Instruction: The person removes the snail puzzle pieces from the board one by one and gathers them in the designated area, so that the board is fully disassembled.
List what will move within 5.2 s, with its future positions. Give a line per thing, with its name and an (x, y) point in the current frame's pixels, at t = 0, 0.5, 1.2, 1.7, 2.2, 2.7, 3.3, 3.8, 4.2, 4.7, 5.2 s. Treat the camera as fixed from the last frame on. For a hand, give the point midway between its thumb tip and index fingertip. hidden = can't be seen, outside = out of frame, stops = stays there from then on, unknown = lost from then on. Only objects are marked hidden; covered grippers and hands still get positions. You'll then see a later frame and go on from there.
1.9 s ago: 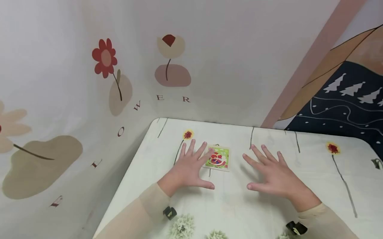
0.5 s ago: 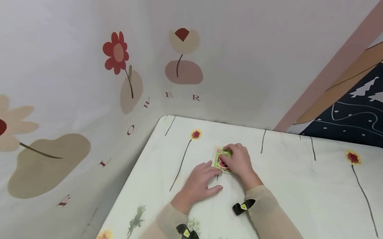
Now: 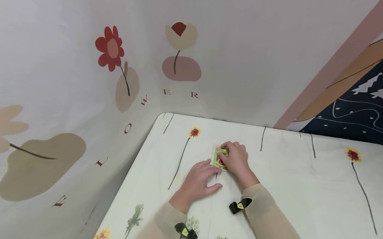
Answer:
green corner puzzle piece with pink flower: (218, 149) (218, 148) (218, 148) (219, 147) (224, 148) (246, 150) (254, 155) stops
left hand: (216, 179) (216, 178) (215, 177) (214, 177) (216, 177) (216, 176) (216, 176) (216, 174) stops
right hand: (215, 151) (214, 150) (214, 150) (215, 148) (222, 150) (243, 151) (252, 156) (254, 155) (251, 151) (228, 150) (225, 151)

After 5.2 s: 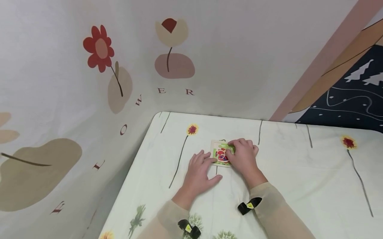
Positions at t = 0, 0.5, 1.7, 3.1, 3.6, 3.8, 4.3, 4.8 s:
green and white edge puzzle piece: (224, 145) (223, 146) (224, 145) (239, 142) (258, 145) (260, 147) stops
right hand: (223, 147) (221, 147) (221, 146) (239, 144) (258, 148) (261, 150) stops

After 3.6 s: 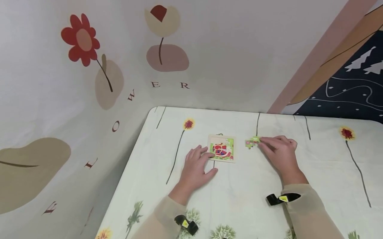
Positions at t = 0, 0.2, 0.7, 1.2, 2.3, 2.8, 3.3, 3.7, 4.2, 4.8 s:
right hand: (256, 142) (258, 144) (258, 146) (259, 143) (225, 142) (225, 143) (224, 143) stops

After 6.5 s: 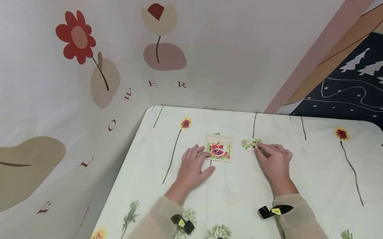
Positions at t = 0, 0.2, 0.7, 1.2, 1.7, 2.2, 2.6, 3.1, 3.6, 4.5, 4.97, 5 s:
green leafy corner puzzle piece: (257, 143) (264, 144) (267, 145) stops
green and red edge puzzle piece: (212, 147) (212, 147) (212, 147) (212, 147) (212, 147) (212, 147) (211, 146) (211, 146) (212, 146) (216, 145) (236, 148) (238, 148)
right hand: (252, 146) (259, 148) (262, 149) (264, 149) (259, 147) (221, 148) (208, 147) (207, 147) (207, 148) (212, 146) (232, 149) (234, 149)

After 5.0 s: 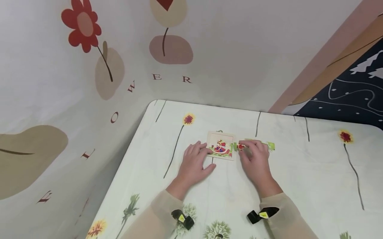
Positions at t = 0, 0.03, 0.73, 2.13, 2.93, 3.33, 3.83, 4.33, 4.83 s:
green and red edge puzzle piece: (238, 146) (241, 147) (249, 151) hidden (250, 151) stops
red snail shell center puzzle piece: (221, 145) (221, 145) (221, 145) (221, 145) (221, 144) (221, 144) (221, 144) (224, 144) (250, 148)
right hand: (235, 148) (236, 148) (247, 152) (225, 141) (214, 143) (215, 143) (215, 143) (217, 144) (244, 148)

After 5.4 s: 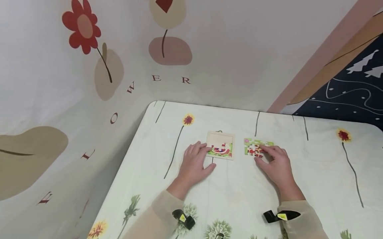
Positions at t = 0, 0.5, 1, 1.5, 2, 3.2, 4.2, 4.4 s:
white, red and green edge puzzle piece: (229, 146) (229, 146) (229, 146) (227, 146) (228, 147) (240, 145) (269, 152) (270, 152)
right hand: (254, 152) (249, 152) (225, 151) (220, 146) (220, 147) (236, 146) (267, 155) (269, 154)

